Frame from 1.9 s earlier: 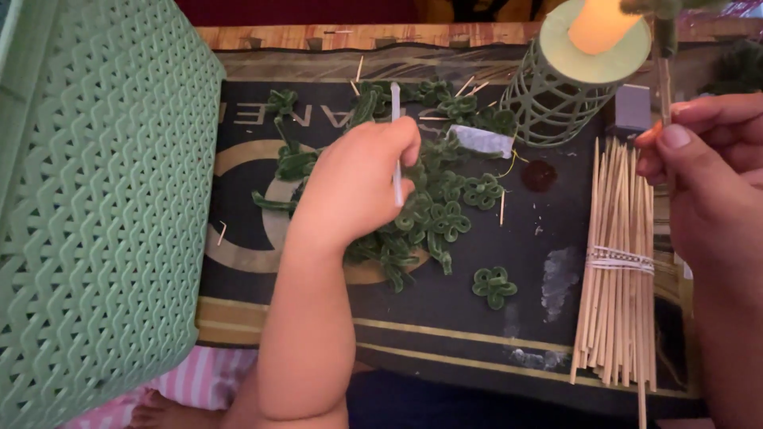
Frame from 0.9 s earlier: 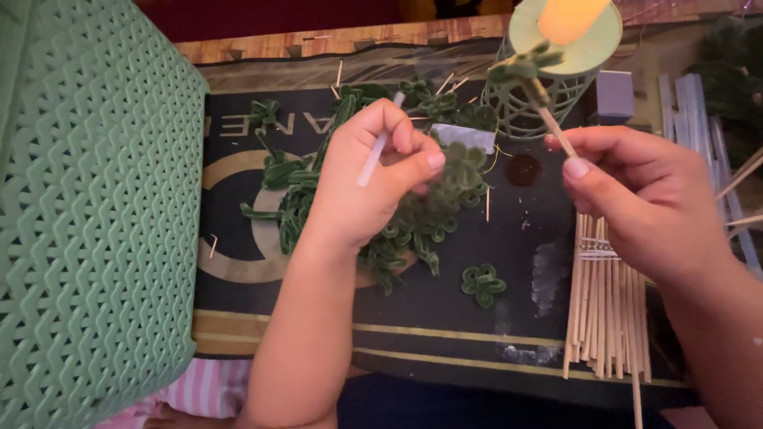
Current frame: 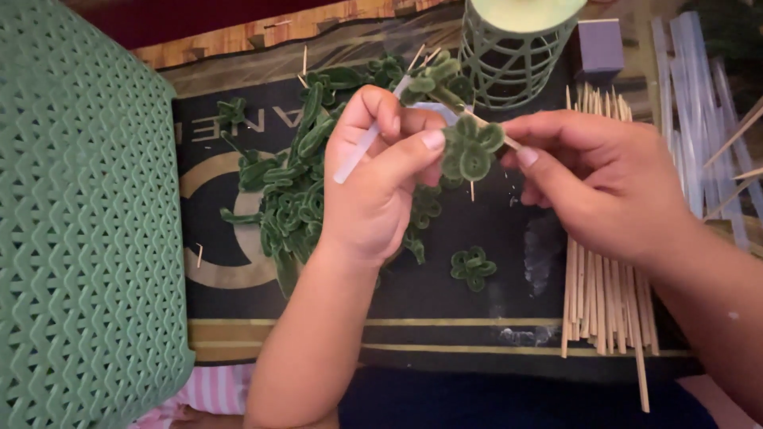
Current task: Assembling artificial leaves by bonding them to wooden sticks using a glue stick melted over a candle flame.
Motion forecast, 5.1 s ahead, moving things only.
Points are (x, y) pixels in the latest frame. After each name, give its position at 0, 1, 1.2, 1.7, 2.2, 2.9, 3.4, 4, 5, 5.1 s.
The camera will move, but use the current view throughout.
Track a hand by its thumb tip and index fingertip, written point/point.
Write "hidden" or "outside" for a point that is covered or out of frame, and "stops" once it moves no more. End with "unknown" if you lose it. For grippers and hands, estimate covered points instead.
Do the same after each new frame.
translucent glue stick: (371, 135) (368, 135) (372, 137) (379, 143) (389, 154) (385, 157) (350, 152) (362, 149) (260, 155) (234, 155)
wooden stick with green leaf tip: (510, 143) (511, 142) (510, 143) (513, 146) (528, 151) (527, 147) (516, 158) (499, 162) (520, 146) (532, 136)
green pipe-cleaner leaf cluster: (471, 148) (476, 134) (476, 136) (484, 140) (498, 138) (497, 140) (484, 152) (463, 161) (493, 126) (496, 112)
left hand: (429, 144)/(389, 133) (433, 138)/(389, 132) (436, 140)/(393, 133) (446, 143)/(400, 142) (464, 165)/(408, 157) (457, 159)/(408, 172) (451, 152)/(382, 150) (422, 149)/(388, 154) (333, 144)/(287, 145) (246, 135)/(267, 124)
right hand: (523, 162)/(500, 134) (526, 163)/(508, 139) (524, 161)/(512, 145) (505, 161)/(520, 160) (511, 156)/(533, 165) (516, 156)/(542, 170) (505, 164)/(530, 178) (487, 168)/(511, 178) (526, 165)/(525, 146) (542, 163)/(535, 134)

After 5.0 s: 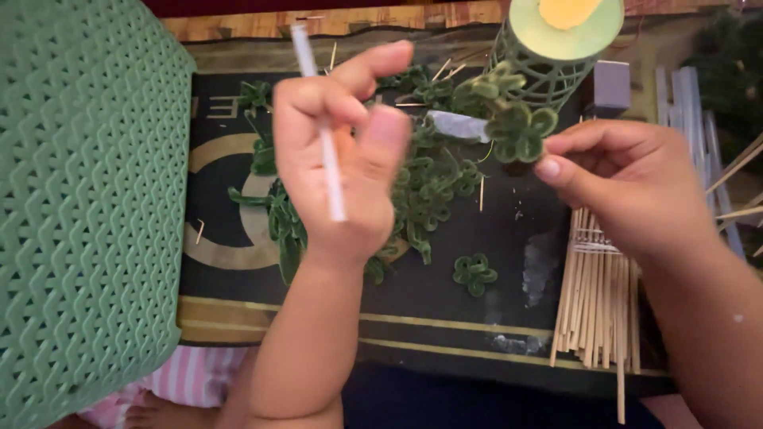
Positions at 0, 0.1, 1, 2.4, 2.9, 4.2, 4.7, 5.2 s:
translucent glue stick: (322, 123) (300, 119) (511, 203) (494, 190) outside outside outside outside
wooden stick with green leaf tip: (545, 153) (559, 144) (565, 134) (620, 110) (723, 31) (707, 36) stops
green pipe-cleaner leaf cluster: (521, 131) (527, 118) (548, 59) hidden hidden hidden hidden hidden
left hand: (393, 122)/(351, 117) (320, 99)/(334, 94) (535, 177)/(552, 169) (506, 187)/(521, 175) outside outside stops
right hand: (549, 171)/(549, 153) (565, 170)/(561, 143) (570, 163)/(572, 129) (623, 148)/(647, 112) (713, 59)/(745, 22) (698, 65)/(719, 22) stops

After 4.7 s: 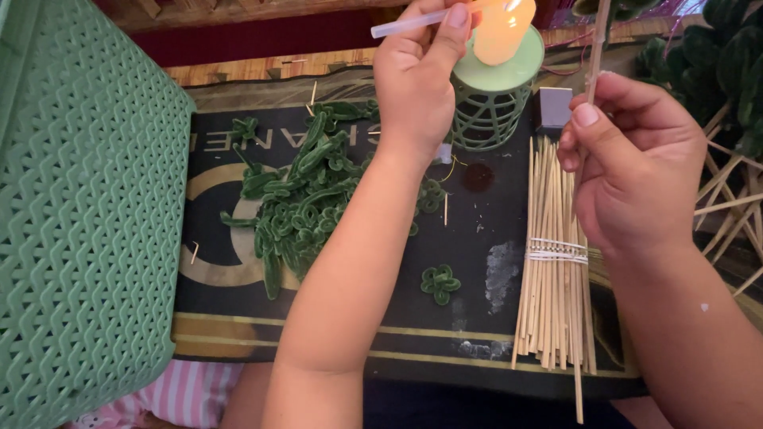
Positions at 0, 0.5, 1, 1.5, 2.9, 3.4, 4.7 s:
translucent glue stick: (440, 15) (437, 15) (436, 15) (441, 31) (508, 135) (379, 105) (331, 166)
wooden stick with green leaf tip: (590, 93) (591, 94) (593, 91) (597, 89) (571, 113) hidden (560, 126)
left hand: (457, 18)/(468, 5) (458, 16)/(471, 4) (457, 16)/(469, 4) (496, 42)/(487, 10) (531, 131)/(520, 133) (411, 83)/(411, 70) (355, 192)/(342, 177)
right hand: (589, 115)/(600, 85) (588, 114)/(599, 85) (590, 112)/(601, 83) (594, 106)/(607, 86) (573, 134)/(616, 130) (602, 135)/(601, 135) (566, 147)/(595, 125)

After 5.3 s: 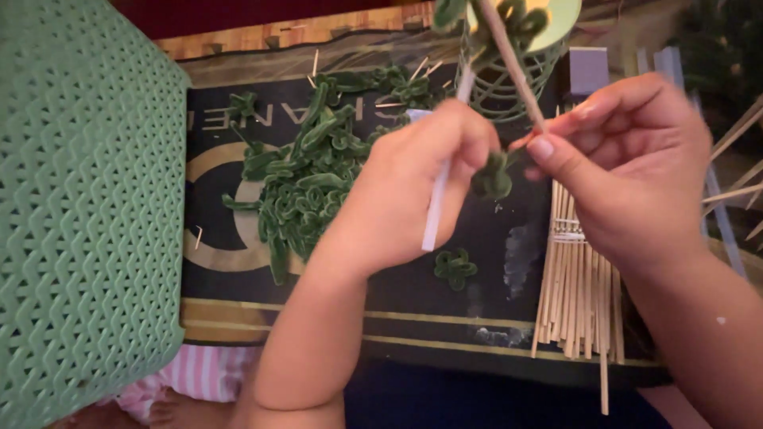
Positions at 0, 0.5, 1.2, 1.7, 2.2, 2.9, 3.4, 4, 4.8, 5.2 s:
translucent glue stick: (446, 161) (428, 139) (386, 116) (390, 117) (404, 123) (413, 125) (402, 135) (331, 123) outside outside
wooden stick with green leaf tip: (538, 123) (576, 106) (533, 127) (519, 132) (527, 132) (551, 141) (576, 114) (583, 87) (664, 30) (670, 17)
green pipe-cleaner leaf cluster: (521, 24) hidden hidden hidden hidden (511, 62) hidden hidden hidden hidden
green pipe-cleaner leaf cluster: (492, 174) (514, 123) (493, 122) (494, 113) (511, 118) (526, 129) (574, 88) outside outside outside
left hand: (466, 169)/(473, 162) (502, 147)/(446, 123) (461, 123)/(403, 100) (462, 118)/(405, 106) (477, 123)/(421, 107) (487, 128)/(431, 111) (476, 125)/(423, 118) (387, 92)/(348, 92) outside outside
right hand: (545, 149)/(593, 115) (567, 127)/(635, 106) (538, 142)/(578, 127) (521, 153)/(563, 136) (524, 144)/(542, 139) (542, 144)/(565, 155) (578, 108)/(607, 136) (578, 111)/(597, 80) (654, 58)/(676, 20) (656, 52)/(674, 2)

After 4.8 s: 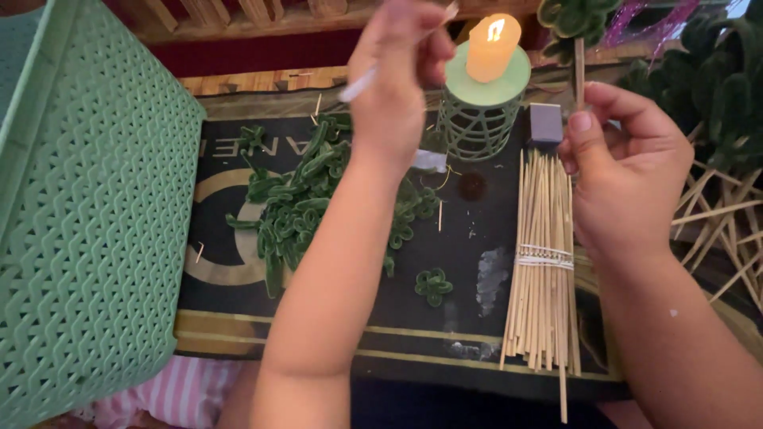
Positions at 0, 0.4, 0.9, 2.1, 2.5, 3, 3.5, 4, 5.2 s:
translucent glue stick: (397, 55) (434, 56) (441, 50) (440, 47) (439, 49) (440, 48) (441, 48) (440, 48) (528, 114)
green pipe-cleaner leaf cluster: (577, 14) outside outside outside outside outside outside outside outside
left hand: (399, 15)/(439, 21) (461, 40)/(451, 30) (469, 38)/(460, 36) (468, 34)/(458, 35) (471, 34)/(459, 36) (473, 32)/(460, 34) (471, 35)/(461, 34) (471, 34)/(461, 35) (552, 103)/(540, 109)

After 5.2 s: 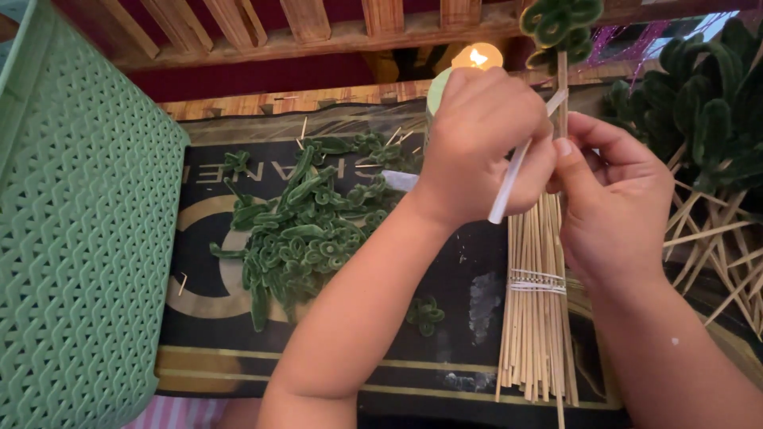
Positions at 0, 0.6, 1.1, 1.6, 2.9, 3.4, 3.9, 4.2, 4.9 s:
translucent glue stick: (522, 150) (497, 124) (486, 117) (221, 127) (348, 183) (358, 189) (362, 189) (370, 193) (379, 193)
wooden stick with green leaf tip: (563, 129) (560, 130) (559, 138) (561, 142) (468, 189) (466, 191) (472, 192) (477, 192) (482, 198)
green pipe-cleaner leaf cluster: hidden hidden hidden hidden hidden (454, 149) (454, 153) (451, 159) (446, 171)
green pipe-cleaner leaf cluster: (560, 17) (557, 19) (561, 32) hidden (421, 132) (417, 143) (409, 150) (406, 160) (402, 176)
green pipe-cleaner leaf cluster: hidden hidden hidden hidden (426, 210) (440, 199) (451, 189) (456, 188) (456, 195)
left hand: (546, 138)/(535, 146) (521, 119)/(521, 102) (516, 118)/(500, 119) (196, 106)/(255, 85) (404, 207)/(369, 185) (419, 199)/(377, 184) (425, 189)/(382, 181) (428, 189)/(387, 184) (430, 196)/(402, 184)
right hand: (562, 149)/(564, 125) (559, 151)/(564, 125) (558, 158)/(562, 133) (560, 166)/(572, 137) (485, 203)/(479, 175) (474, 210)/(472, 190) (472, 209)/(477, 194) (474, 205)/(482, 199) (473, 205)/(487, 199)

